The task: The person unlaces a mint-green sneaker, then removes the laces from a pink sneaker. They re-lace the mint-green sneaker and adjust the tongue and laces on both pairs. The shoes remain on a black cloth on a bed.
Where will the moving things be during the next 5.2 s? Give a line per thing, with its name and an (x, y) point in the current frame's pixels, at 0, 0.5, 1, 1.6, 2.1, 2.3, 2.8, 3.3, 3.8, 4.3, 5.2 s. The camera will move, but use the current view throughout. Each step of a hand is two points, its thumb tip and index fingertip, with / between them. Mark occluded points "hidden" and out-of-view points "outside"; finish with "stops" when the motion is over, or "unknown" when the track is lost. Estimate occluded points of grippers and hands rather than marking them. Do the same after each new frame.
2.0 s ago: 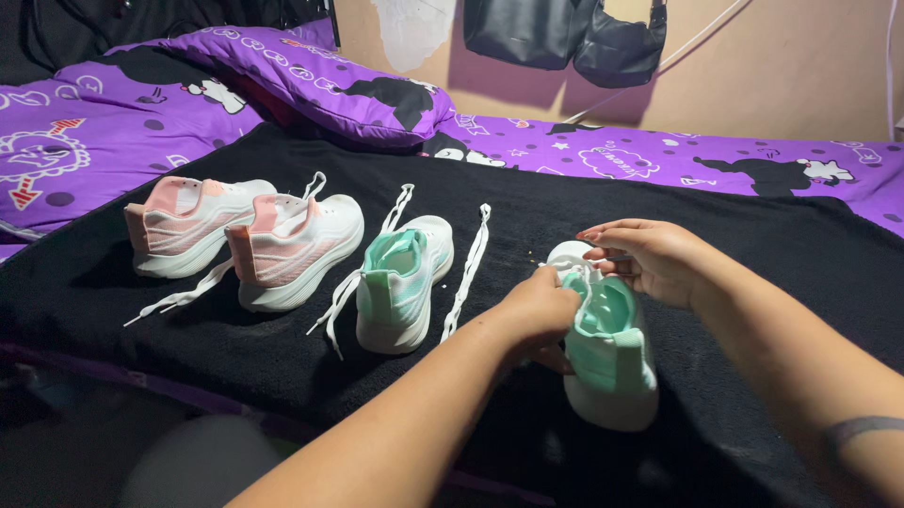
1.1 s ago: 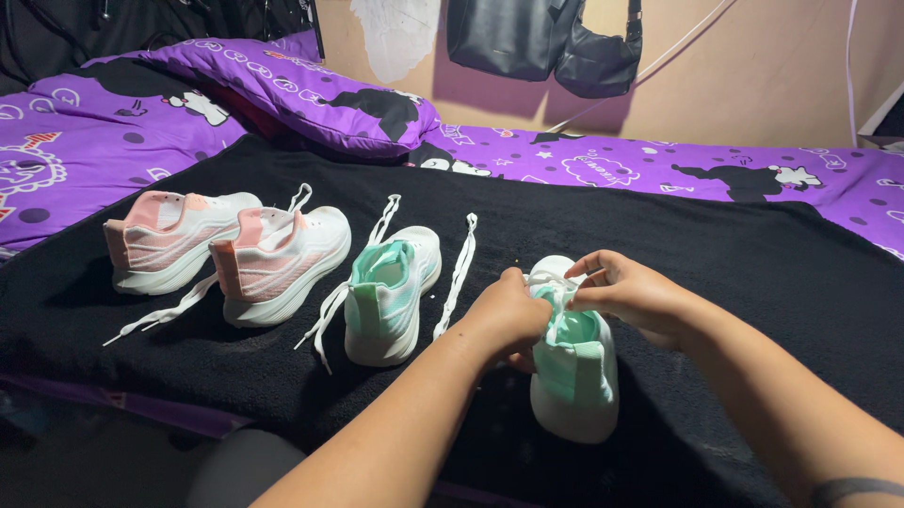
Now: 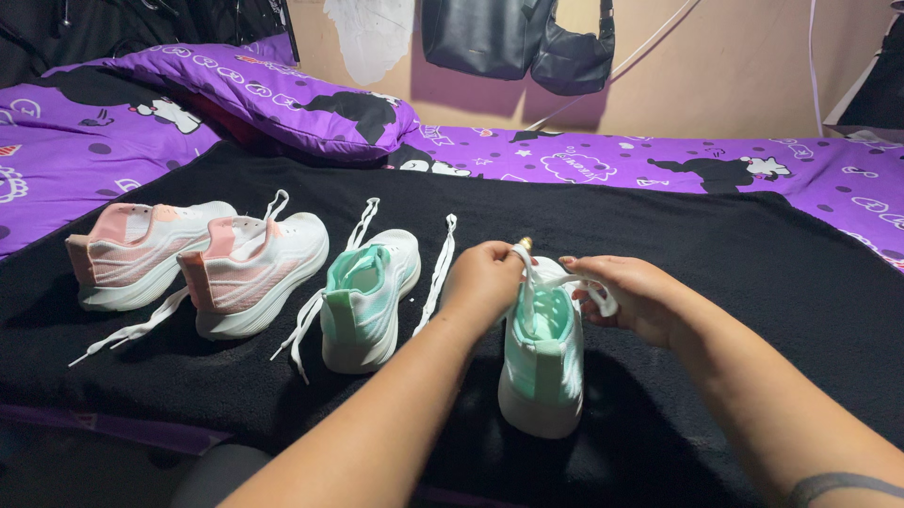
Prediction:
white shoelace: (558, 281) (543, 272) (558, 239) (560, 310) (552, 325) (561, 330) (600, 330) (603, 290) (566, 270) (552, 290) (539, 293)
left hand: (526, 250)/(532, 267) (497, 201)/(509, 211) (541, 292)/(515, 264) (514, 300)/(507, 284) (515, 313)/(542, 291) (525, 312)/(532, 293) (529, 337)/(545, 306) (532, 347)/(545, 322) (543, 265)/(540, 249) (537, 314)/(498, 301) (531, 287)/(516, 288)
right hand: (569, 266)/(566, 282) (588, 241)/(605, 235) (594, 213)/(568, 189) (562, 286)/(550, 291) (547, 290)/(554, 285) (549, 298)/(551, 298) (616, 250)/(605, 254) (619, 222)/(614, 209) (578, 246)/(550, 244) (563, 270)/(560, 276) (546, 302)/(539, 305)

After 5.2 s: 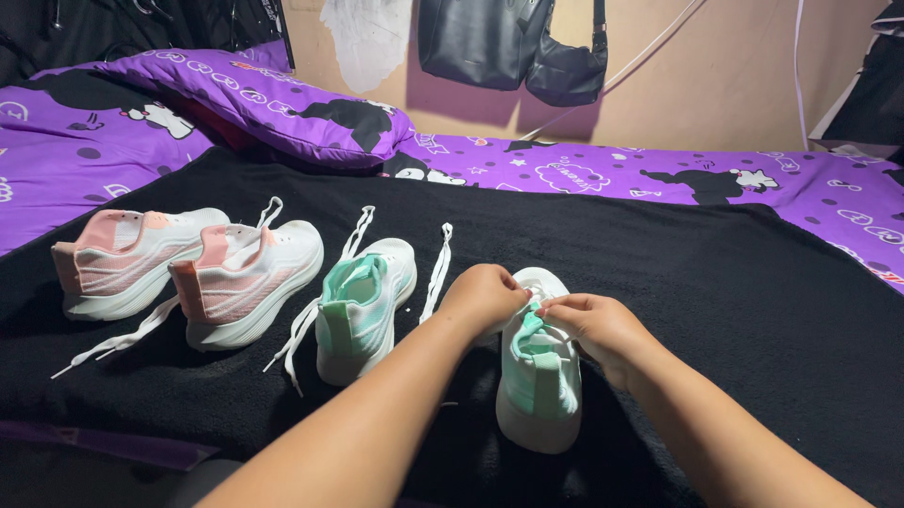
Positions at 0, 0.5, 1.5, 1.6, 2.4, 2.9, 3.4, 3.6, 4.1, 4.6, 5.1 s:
white shoelace: (538, 302) (541, 302) (540, 303) (540, 304) (537, 297) (540, 291) (532, 295) (521, 286) (522, 283) (532, 281) (526, 273)
left hand: (531, 296)/(515, 297) (539, 295)/(516, 304) (534, 295)/(538, 274) (521, 285)/(527, 263) (532, 273)/(536, 276) (527, 270)/(542, 268) (501, 287)/(523, 283) (491, 258)/(505, 243) (493, 244)/(498, 269) (518, 256)/(509, 261) (500, 228)/(482, 238)

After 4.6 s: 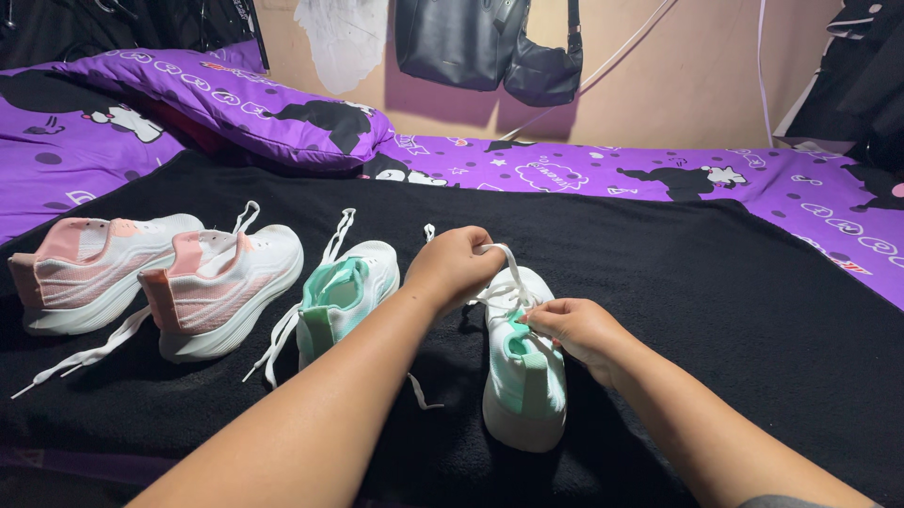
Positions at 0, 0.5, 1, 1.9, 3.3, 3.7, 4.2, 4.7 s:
white shoelace: (511, 279) (506, 271) (520, 286) (529, 284) (484, 311) (490, 329) (472, 359) (473, 352)
left hand: (498, 255)/(488, 260) (479, 227)/(461, 238) (527, 308)/(498, 264) (495, 312)/(511, 316) (502, 271)/(511, 309) (509, 321)/(508, 307) (537, 324)/(507, 312) (539, 314)/(525, 319)
right hand: (522, 318)/(522, 327) (523, 316)/(520, 326) (537, 314)/(526, 319) (541, 272)/(541, 276) (521, 255)/(538, 273) (550, 306)/(544, 300) (529, 323)/(536, 317) (543, 296)/(541, 304)

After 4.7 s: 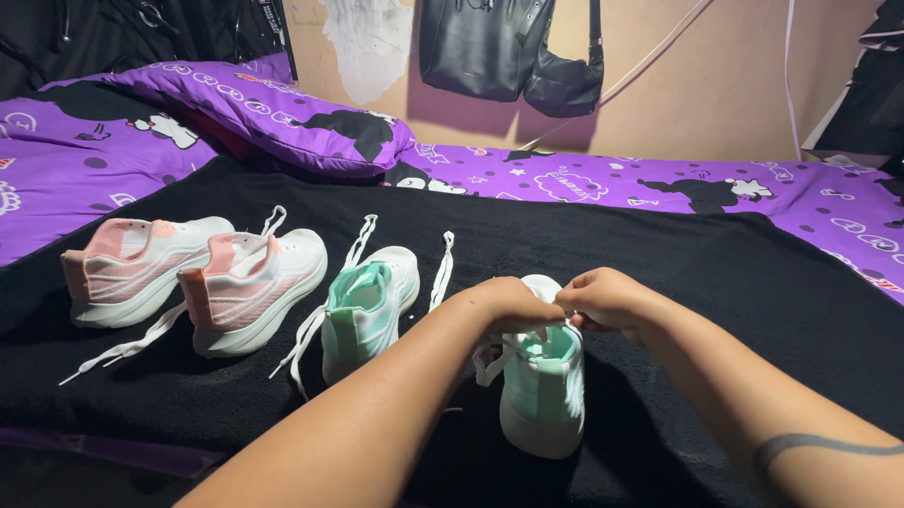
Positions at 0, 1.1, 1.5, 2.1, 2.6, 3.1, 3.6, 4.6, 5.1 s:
white shoelace: (490, 358) (484, 363) (483, 364) (488, 367) (511, 351) (568, 302) (597, 314) (582, 336) (608, 305)
left hand: (557, 322)/(542, 326) (543, 335)/(537, 325) stops
right hand: (562, 304)/(559, 312) (549, 309)/(555, 311) (543, 314)/(547, 320) (551, 307)/(547, 316) (544, 305)/(545, 317) (591, 253)/(600, 279) (623, 286)/(615, 306) (566, 319)/(566, 317) (635, 269)/(629, 270)

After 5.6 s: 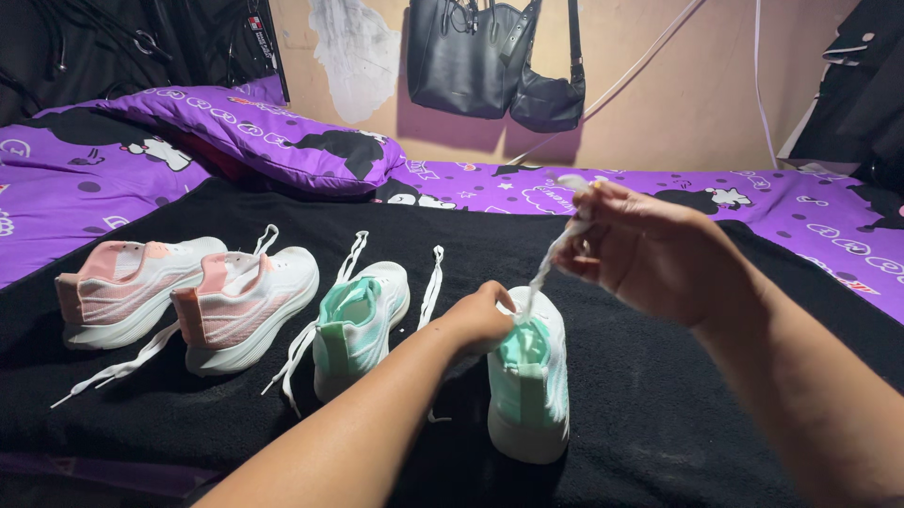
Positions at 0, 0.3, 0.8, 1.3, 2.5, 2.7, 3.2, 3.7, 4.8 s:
white shoelace: (548, 265) (573, 341) (553, 368) (547, 344) (566, 354) (555, 358) (549, 347) (550, 349) (547, 342)
left hand: (514, 325)/(507, 306) (502, 321)/(497, 300) (505, 325)/(504, 313) (506, 330)/(504, 320) (528, 335)/(506, 331) (522, 343)/(511, 327) (511, 346)/(510, 334) stops
right hand: (608, 202)/(589, 207) (569, 258)/(564, 297) (541, 300)/(532, 302) (557, 244)/(557, 267) (552, 304)/(554, 302) (530, 324)/(517, 311) (538, 310)/(534, 305) (534, 310)/(533, 320) (538, 296)/(538, 301)

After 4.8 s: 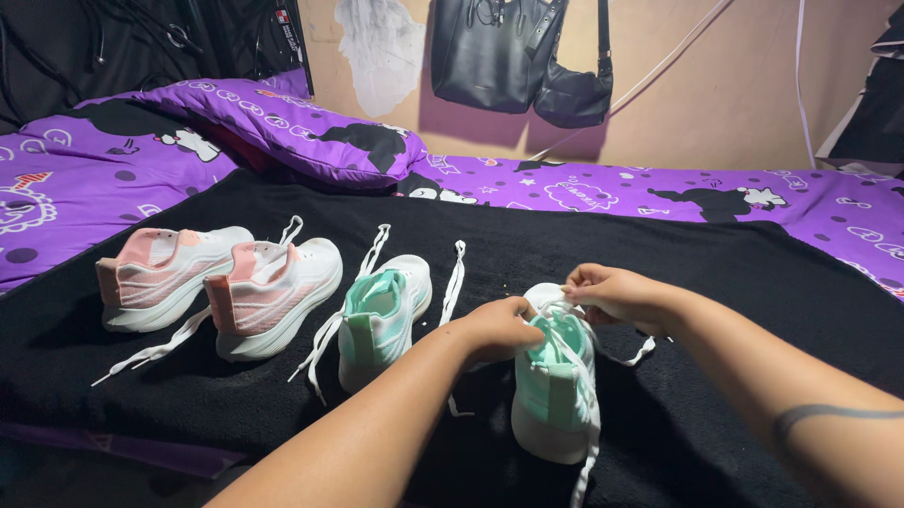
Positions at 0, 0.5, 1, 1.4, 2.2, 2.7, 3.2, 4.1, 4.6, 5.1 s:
white shoelace: (571, 339) (571, 303) (581, 332) (580, 297) (573, 315) (593, 300) (585, 322) (618, 320) (599, 319) (622, 332)
left hand: (534, 344)/(534, 326) (532, 345)/(533, 332) (534, 343)/(535, 327) (531, 341)/(533, 325) (530, 343)/(531, 326) (533, 344)/(535, 329) (534, 344)/(533, 331) (532, 344)/(533, 326) (544, 316)/(535, 301) (599, 297)/(586, 288)
right hand: (562, 292)/(562, 298) (573, 270)/(574, 272) (554, 314)/(538, 296) (601, 260)/(598, 264) (561, 306)/(555, 287) (615, 256)/(610, 256) (564, 308)/(554, 286) (637, 267)/(640, 273) (613, 363)/(604, 352) (613, 279)/(604, 283)

